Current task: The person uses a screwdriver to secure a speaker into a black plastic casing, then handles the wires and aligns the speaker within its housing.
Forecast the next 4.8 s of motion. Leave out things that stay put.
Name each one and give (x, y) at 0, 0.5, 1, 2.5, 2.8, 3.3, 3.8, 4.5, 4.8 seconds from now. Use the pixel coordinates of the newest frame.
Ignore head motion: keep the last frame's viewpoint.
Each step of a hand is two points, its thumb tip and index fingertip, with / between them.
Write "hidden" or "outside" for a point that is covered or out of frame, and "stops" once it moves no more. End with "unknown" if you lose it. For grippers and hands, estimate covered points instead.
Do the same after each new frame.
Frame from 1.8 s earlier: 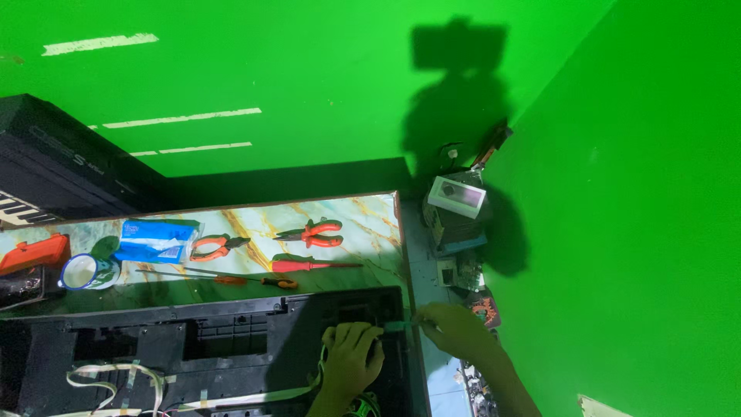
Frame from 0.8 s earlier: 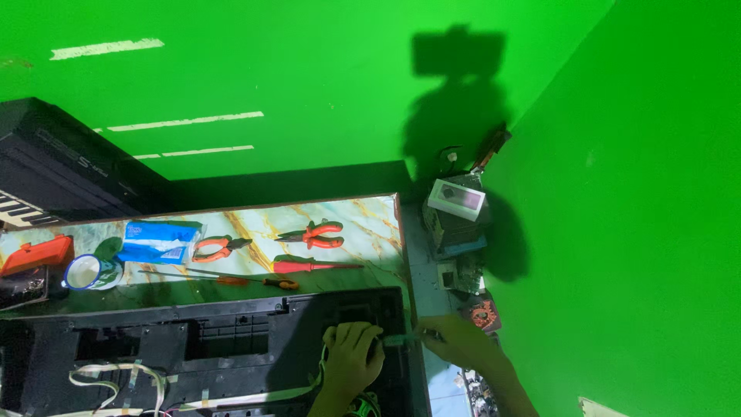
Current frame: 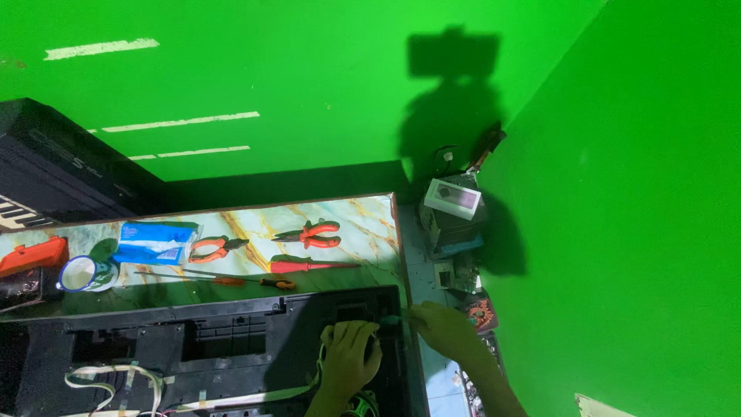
teal toothbrush: (401, 319) (401, 330) (402, 335) (399, 364) (401, 349) (402, 358) (400, 372) (402, 365) (402, 381)
left hand: (376, 345)/(374, 328) (375, 345)/(373, 330) (375, 346)/(374, 328) (378, 355)/(376, 339) (368, 361)/(368, 351) (367, 366)/(366, 356) stops
right hand: (413, 323)/(411, 318) (415, 333)/(415, 329) (416, 339)/(408, 326) (416, 374)/(408, 364) (418, 360)/(409, 350) (418, 368)/(411, 359) (416, 380)/(411, 372) (416, 376)/(413, 369) (417, 390)/(411, 381)

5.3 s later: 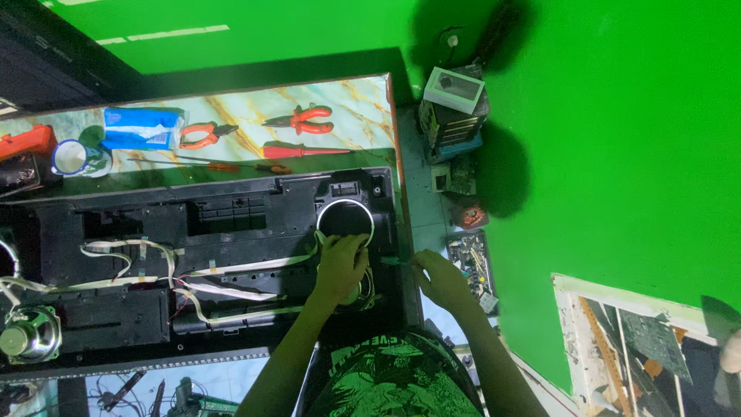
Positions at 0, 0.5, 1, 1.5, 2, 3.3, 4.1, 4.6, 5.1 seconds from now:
teal toothbrush: (402, 262) (400, 252) (397, 250) (397, 247) (400, 249) (401, 249) (400, 247) (395, 242) (392, 228)
right hand: (415, 269)/(415, 263) (417, 262)/(413, 247) (415, 252)/(412, 244) (412, 248)/(409, 243) (416, 248)/(414, 243) (416, 246)/(415, 243) (418, 245)/(412, 239) (408, 247)/(406, 245) (405, 235)/(402, 227)

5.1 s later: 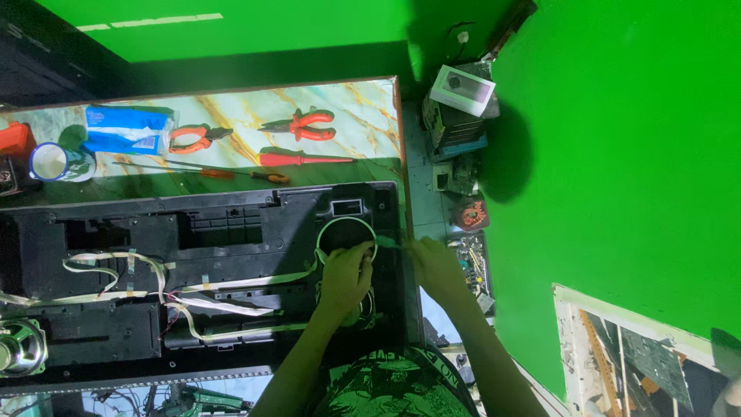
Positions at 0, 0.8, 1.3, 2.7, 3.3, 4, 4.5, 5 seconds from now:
teal toothbrush: (397, 244) (397, 265) (406, 249) (404, 262) (401, 267) (395, 279) (390, 280) (380, 292)
left hand: (368, 260)/(373, 245) (369, 259)/(373, 244) (377, 261)/(373, 240) (383, 260)/(383, 239) (384, 262)/(382, 241) (368, 277)/(369, 263) (356, 291)/(355, 279) (349, 296)/(348, 284)
right hand: (411, 252)/(408, 243) (411, 272)/(407, 266) (415, 265)/(414, 258) (401, 284)/(409, 267) (398, 293)/(406, 284) (398, 302)/(397, 290) (393, 300)/(392, 284) (386, 308)/(383, 293)

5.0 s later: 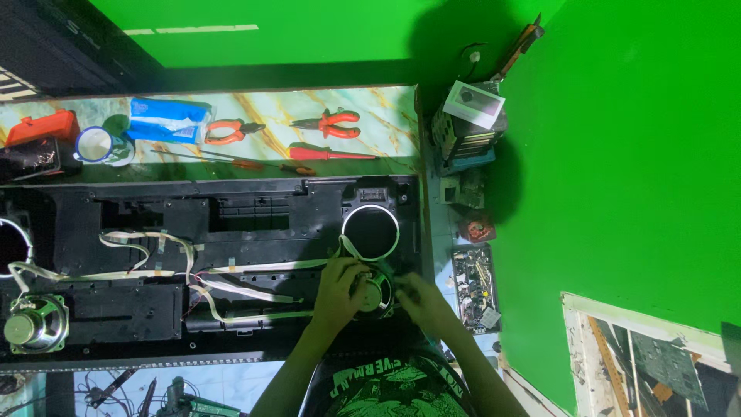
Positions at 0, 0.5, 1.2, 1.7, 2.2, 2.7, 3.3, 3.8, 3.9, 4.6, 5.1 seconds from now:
teal toothbrush: (393, 281) (393, 271) (377, 271) (366, 247) (373, 231) (382, 231) (407, 255) (404, 260) (399, 268) (400, 260) (385, 259)
left hand: (364, 282)/(364, 269) (355, 276)/(353, 261) (348, 269)/(346, 254) (345, 252)/(341, 235) (348, 239)/(342, 225) (350, 239)/(348, 223) (351, 246)/(348, 231) (352, 257)/(349, 242) (352, 259)/(349, 243) (353, 264)/(351, 249) (351, 260)/(348, 244)
right hand: (399, 296)/(396, 283) (396, 288)/(394, 275) (388, 291)/(383, 280) (384, 258)/(378, 244) (390, 245)/(389, 236) (396, 245)/(395, 237) (421, 277)/(424, 270) (416, 278)/(419, 271) (411, 281)/(414, 277) (413, 278)/(414, 272) (401, 272)/(401, 266)

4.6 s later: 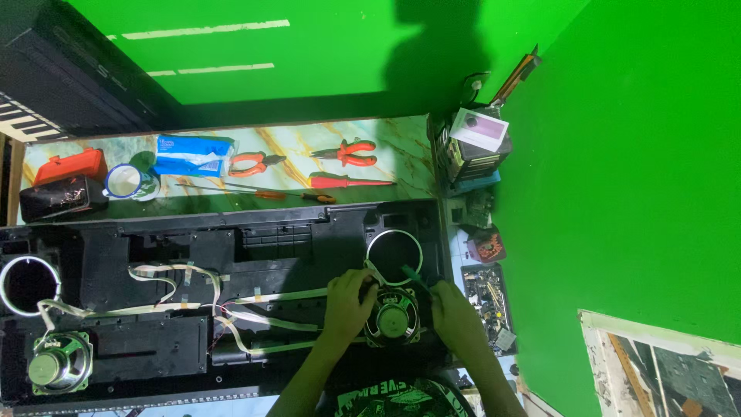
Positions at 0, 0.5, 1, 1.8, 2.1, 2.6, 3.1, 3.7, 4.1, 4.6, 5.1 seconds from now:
teal toothbrush: (420, 281) (406, 282) (394, 260) (385, 247) (374, 228) (367, 229) (366, 227) (362, 236) (363, 221) (365, 219) (368, 212)
left hand: (375, 287)/(373, 273) (373, 284)/(369, 268) (370, 265)/(362, 247) (366, 255)/(364, 237) (361, 251)/(356, 245) (368, 256)/(360, 238) (361, 260)/(352, 236) (357, 261)/(352, 239) stops
right hand: (434, 300)/(435, 294) (424, 294)/(422, 288) (403, 269)/(401, 260) (402, 253)/(400, 243) (389, 218)/(381, 212) (379, 223)/(367, 222) (382, 213)/(379, 215) (365, 228)/(365, 233) (375, 207)/(377, 206) (369, 205)/(363, 204) (376, 194)/(367, 193)

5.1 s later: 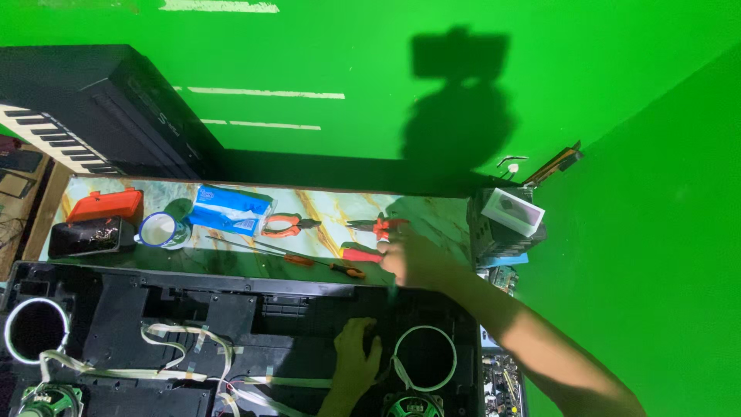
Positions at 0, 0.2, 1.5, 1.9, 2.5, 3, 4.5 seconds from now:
teal toothbrush: (393, 291) (378, 317) (388, 308) (384, 308) (379, 307) (379, 311) hidden
right hand: (403, 273)/(393, 271) (395, 300)/(390, 306) (408, 297)/(407, 296) (389, 321)/(382, 321) (388, 314)/(382, 307) (392, 319)/(383, 311) (390, 341)/(397, 341)

